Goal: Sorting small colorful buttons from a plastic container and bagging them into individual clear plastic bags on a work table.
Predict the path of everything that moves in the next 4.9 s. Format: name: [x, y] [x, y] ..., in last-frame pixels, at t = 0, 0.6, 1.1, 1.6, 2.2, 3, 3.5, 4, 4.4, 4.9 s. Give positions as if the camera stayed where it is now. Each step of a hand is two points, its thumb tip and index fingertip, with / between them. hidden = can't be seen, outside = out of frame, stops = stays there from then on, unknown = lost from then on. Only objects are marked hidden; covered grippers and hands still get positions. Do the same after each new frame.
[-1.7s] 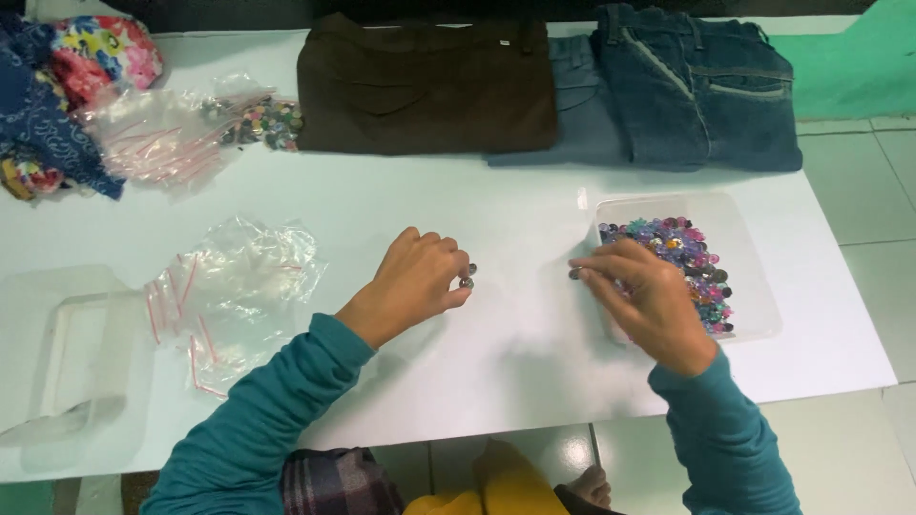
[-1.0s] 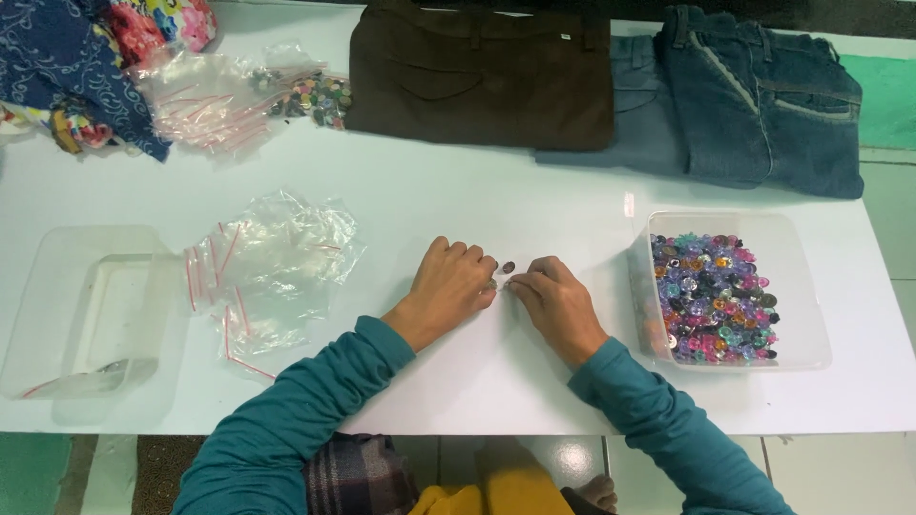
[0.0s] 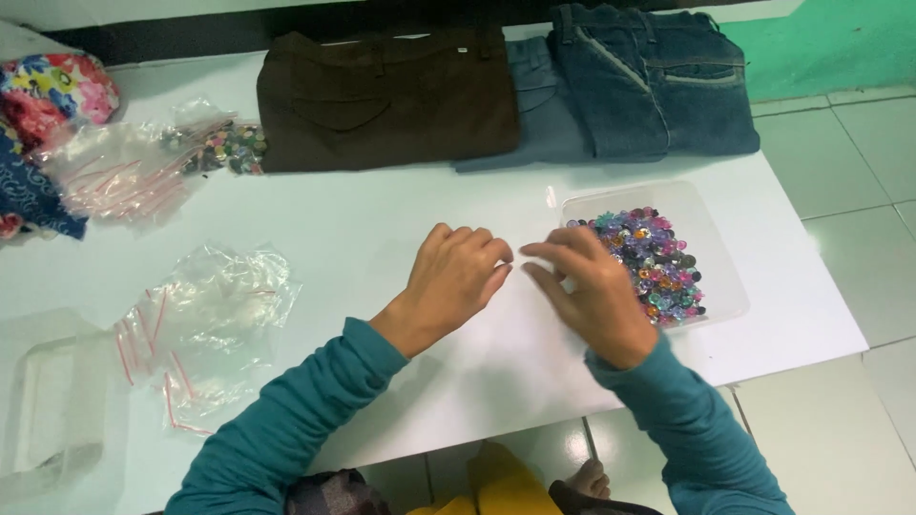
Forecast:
brown metallic button: hidden hidden hidden hidden [449, 294] [426, 311] stops
gray metallic button: hidden hidden hidden hidden [494, 293] [445, 308] stops
left hand: [503, 270]/[505, 260] [639, 256]/[640, 255] [630, 254]/[628, 256] [637, 254]/[633, 255] [440, 295]/[437, 291] [416, 308]/[416, 305] [527, 256]/[530, 250] [593, 295]/[590, 286] stops
right hand: [531, 267]/[523, 254] [694, 258]/[693, 250] [673, 255]/[664, 245] [667, 232]/[673, 239] [494, 284]/[502, 288] [445, 306]/[456, 300] [576, 253]/[571, 245] [602, 312]/[611, 309] [639, 282]/[637, 267] [616, 293]/[615, 291]

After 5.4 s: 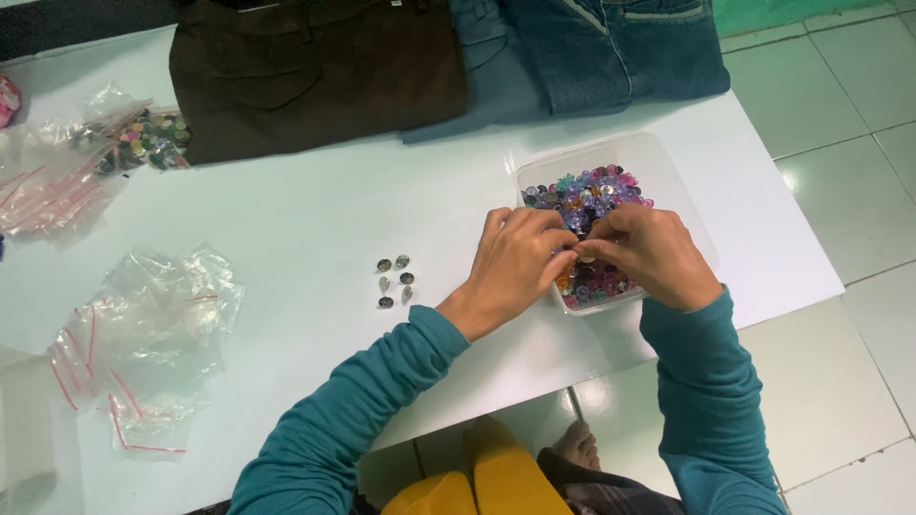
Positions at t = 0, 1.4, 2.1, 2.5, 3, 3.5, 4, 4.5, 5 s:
brown metallic button: hidden [404, 303] [391, 317] stops
gray metallic button: hidden [454, 301] [413, 314] stops
left hand: [571, 254]/[570, 241] [394, 310]/[394, 301] [381, 323]/[382, 313] [377, 320]/[379, 309] [369, 318]/[374, 309] [370, 318]/[375, 309] [369, 317]/[374, 308] [530, 260]/[528, 252] [610, 227]/[609, 228]
right hand: [578, 249]/[590, 242] [464, 301]/[456, 294] [421, 312]/[418, 307] [421, 310]/[417, 304] [424, 308]/[419, 302] [426, 307]/[421, 301] [426, 308]/[421, 302] [597, 250]/[593, 236] [644, 223]/[642, 210]

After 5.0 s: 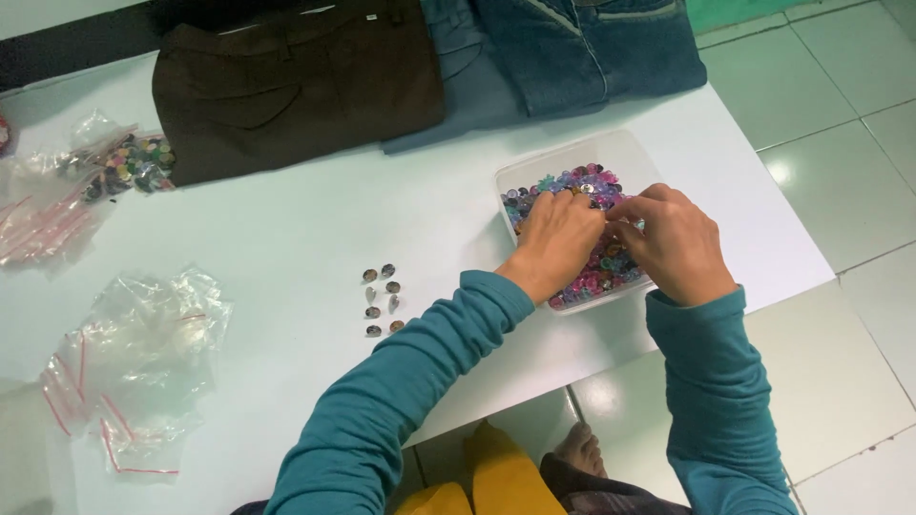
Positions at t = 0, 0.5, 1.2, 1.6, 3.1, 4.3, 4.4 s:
dark round button: hidden hidden hidden [543, 231] [384, 253] [386, 250] [443, 233]
left hand: [587, 229]/[586, 231] [572, 239]/[571, 239] [577, 242]/[580, 225] [508, 236]/[506, 224] [357, 259]/[351, 259] stops
right hand: [618, 224]/[614, 212] [616, 237]/[606, 222] [612, 221]/[608, 207] [548, 236]/[553, 222] [394, 263]/[389, 257] [392, 250]/[380, 241] [445, 233]/[435, 221]

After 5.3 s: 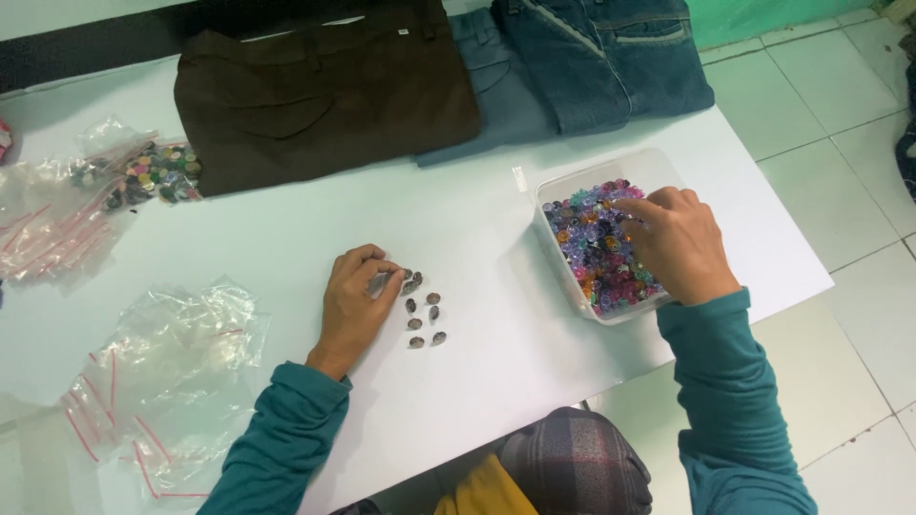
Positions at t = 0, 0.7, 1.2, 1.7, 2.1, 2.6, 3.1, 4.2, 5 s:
silver translucent button: hidden hidden hidden hidden [547, 229] [422, 260] [419, 259] [419, 271] [426, 268]
left hand: [400, 272]/[396, 274] [399, 272]/[394, 274] [400, 276]/[396, 270] [400, 274]/[395, 275] [399, 271]/[394, 275] [400, 273]/[393, 274] [399, 274]/[392, 273] [400, 276]/[394, 277] [403, 292]/[393, 289]
right hand: [630, 225]/[621, 211] [628, 204]/[624, 202] [646, 209]/[631, 208] [634, 197]/[629, 200] [554, 232]/[552, 224] [433, 260]/[435, 254] [419, 268]/[428, 261] [424, 271]/[420, 266] [434, 285]/[435, 277]

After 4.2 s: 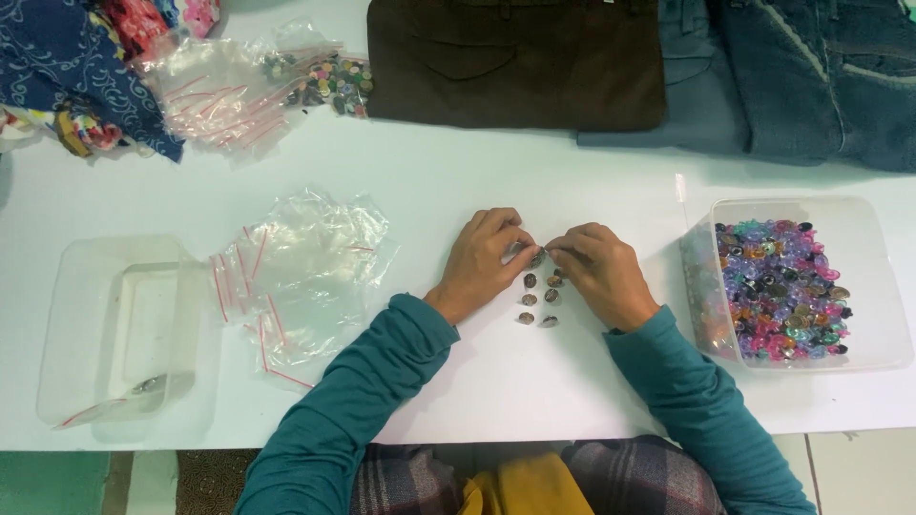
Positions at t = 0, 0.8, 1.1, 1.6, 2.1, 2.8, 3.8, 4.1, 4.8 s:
small clear zip bag with red strip: hidden hidden hidden hidden hidden hidden [311, 298] [312, 316] [447, 211]
left hand: [532, 248]/[525, 246] [532, 264]/[522, 258] [525, 244]/[520, 248] [525, 247]/[518, 250] [527, 249]/[520, 250] [526, 249]/[524, 248] [293, 380]/[298, 364] [290, 377]/[295, 363] [445, 223]/[440, 214]
right hand: [557, 251]/[553, 244] [560, 268]/[562, 260] [569, 251]/[569, 239] [558, 249]/[550, 239] [557, 250]/[550, 238] [561, 246]/[557, 233] [330, 308]/[310, 278] [341, 293]/[339, 287] [499, 216]/[492, 203]

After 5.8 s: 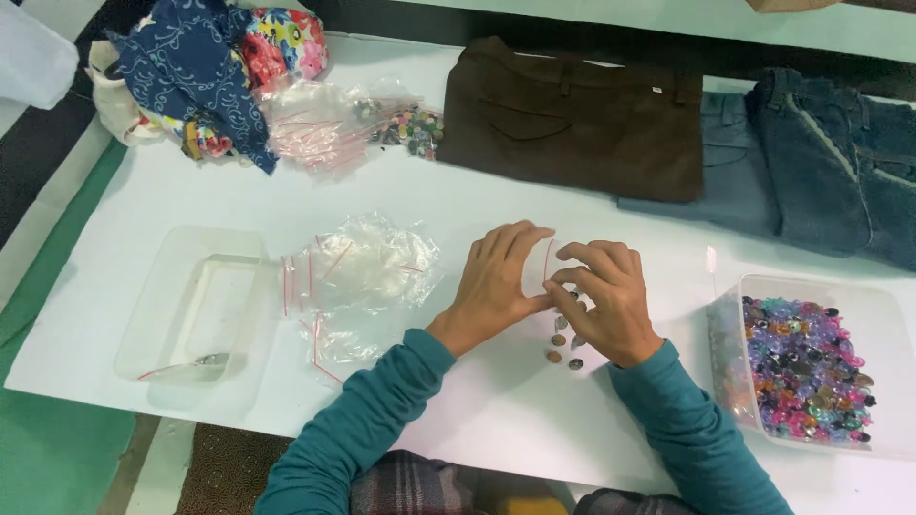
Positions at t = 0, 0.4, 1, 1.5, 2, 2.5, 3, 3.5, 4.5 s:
small clear zip bag with red strip: [535, 266] [532, 273] [539, 284] [533, 283] stops
left hand: [562, 297]/[551, 232] [556, 301]/[553, 247] [555, 298]/[559, 255] stops
right hand: [549, 280]/[555, 282] [552, 280]/[561, 284] [564, 263]/[553, 267] [578, 297]/[572, 282] [586, 276]/[578, 268] [575, 276]/[567, 268] [574, 279]/[565, 271] [585, 296]/[579, 282] [575, 281]/[567, 275]

